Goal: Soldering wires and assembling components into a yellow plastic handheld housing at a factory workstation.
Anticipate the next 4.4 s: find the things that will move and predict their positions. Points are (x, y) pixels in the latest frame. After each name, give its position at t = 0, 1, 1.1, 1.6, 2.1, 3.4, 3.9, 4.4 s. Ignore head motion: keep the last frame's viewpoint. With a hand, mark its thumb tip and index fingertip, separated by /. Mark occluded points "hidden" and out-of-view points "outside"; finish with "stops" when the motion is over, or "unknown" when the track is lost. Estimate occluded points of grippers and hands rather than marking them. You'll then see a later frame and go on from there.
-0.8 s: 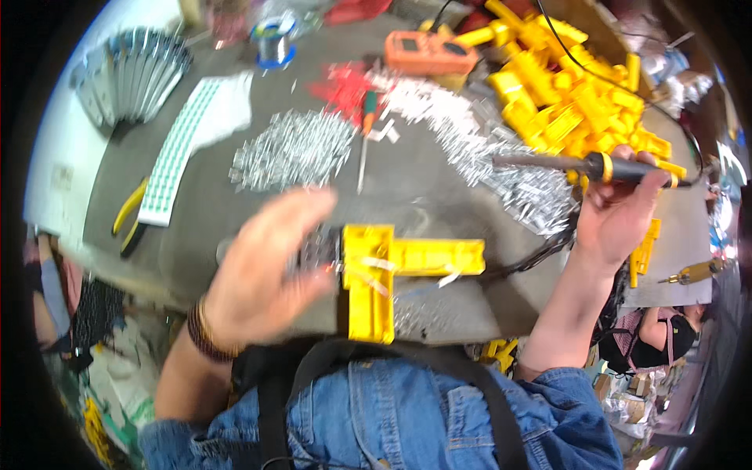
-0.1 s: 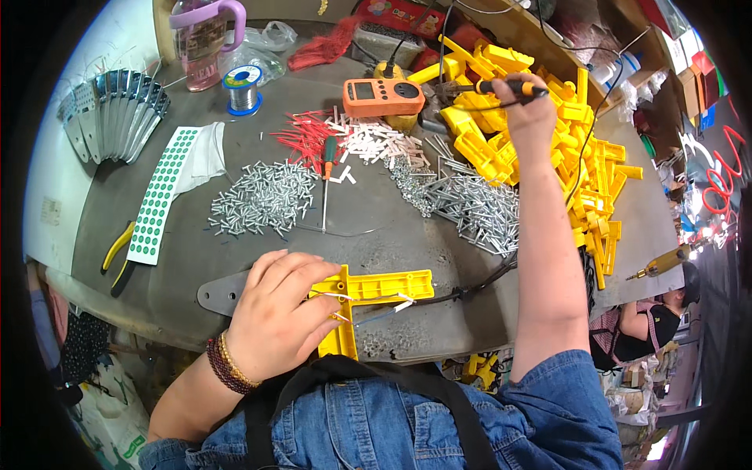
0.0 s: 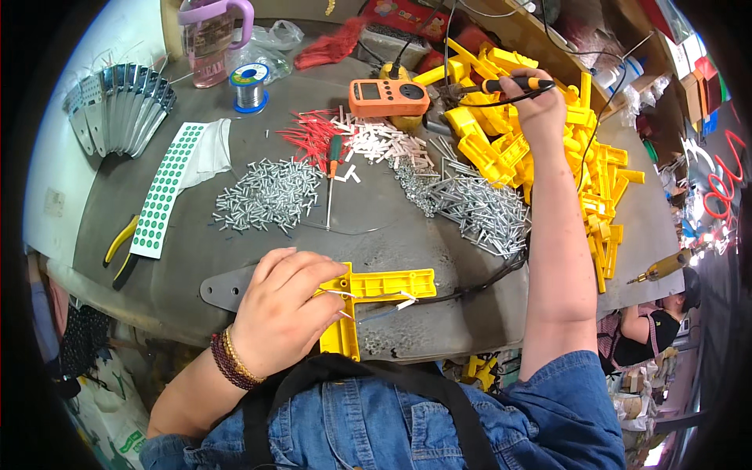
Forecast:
soldering iron with black and orange handle: (508, 85) (476, 100) stops
green and orange screwdriver: (333, 166) (333, 166) (333, 166) (333, 166) (333, 166) (333, 166) (345, 163) (458, 218)
black power cord: (484, 283) (447, 298) (445, 291) (423, 285) (421, 283) (474, 267) (432, 268) (432, 268)
left hand: (334, 320)/(331, 305) (338, 314)/(334, 305) (337, 312)/(334, 304) (334, 314)/(334, 308) (335, 308)/(329, 301) (324, 284)/(315, 278) (298, 294)/(295, 283) (334, 287)/(336, 276)
right hand: (500, 77)/(509, 73) (420, 306)/(424, 290) (417, 306)/(423, 290) (377, 307)/(379, 289) (385, 309)/(382, 291) (374, 290)/(372, 276) (334, 155)/(352, 165) (521, 161)/(435, 209)

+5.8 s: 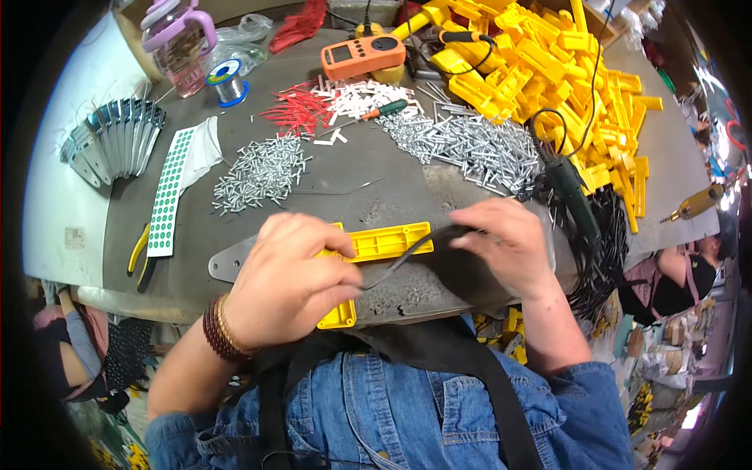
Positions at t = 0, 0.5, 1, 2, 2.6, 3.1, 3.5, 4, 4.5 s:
black power cord: (449, 231) (426, 234) (423, 226) (473, 227) stops
yellow housing base with metal blade: (343, 249) (320, 255) (330, 252) (330, 248) (329, 250) (324, 247) (299, 264) (288, 266) (335, 259)
yellow housing cover: hidden hidden hidden hidden (529, 172) (480, 231) (336, 261) (325, 261) (333, 267)
left hand: (355, 291)/(346, 277) (344, 296)/(345, 284) (324, 279)/(324, 267) (327, 270)/(328, 251) (324, 269)/(323, 253) (318, 265)/(319, 247) (320, 280)/(314, 208) (322, 272)/(313, 220) (365, 265)/(378, 211)
right hand: (459, 236)/(462, 210) (434, 247)/(437, 241) (434, 240)/(435, 228) (536, 84)/(517, 67) (474, 141)/(471, 144) (402, 214)/(414, 176) (363, 259)/(362, 222) (348, 207)/(378, 221) (547, 227)/(559, 196)

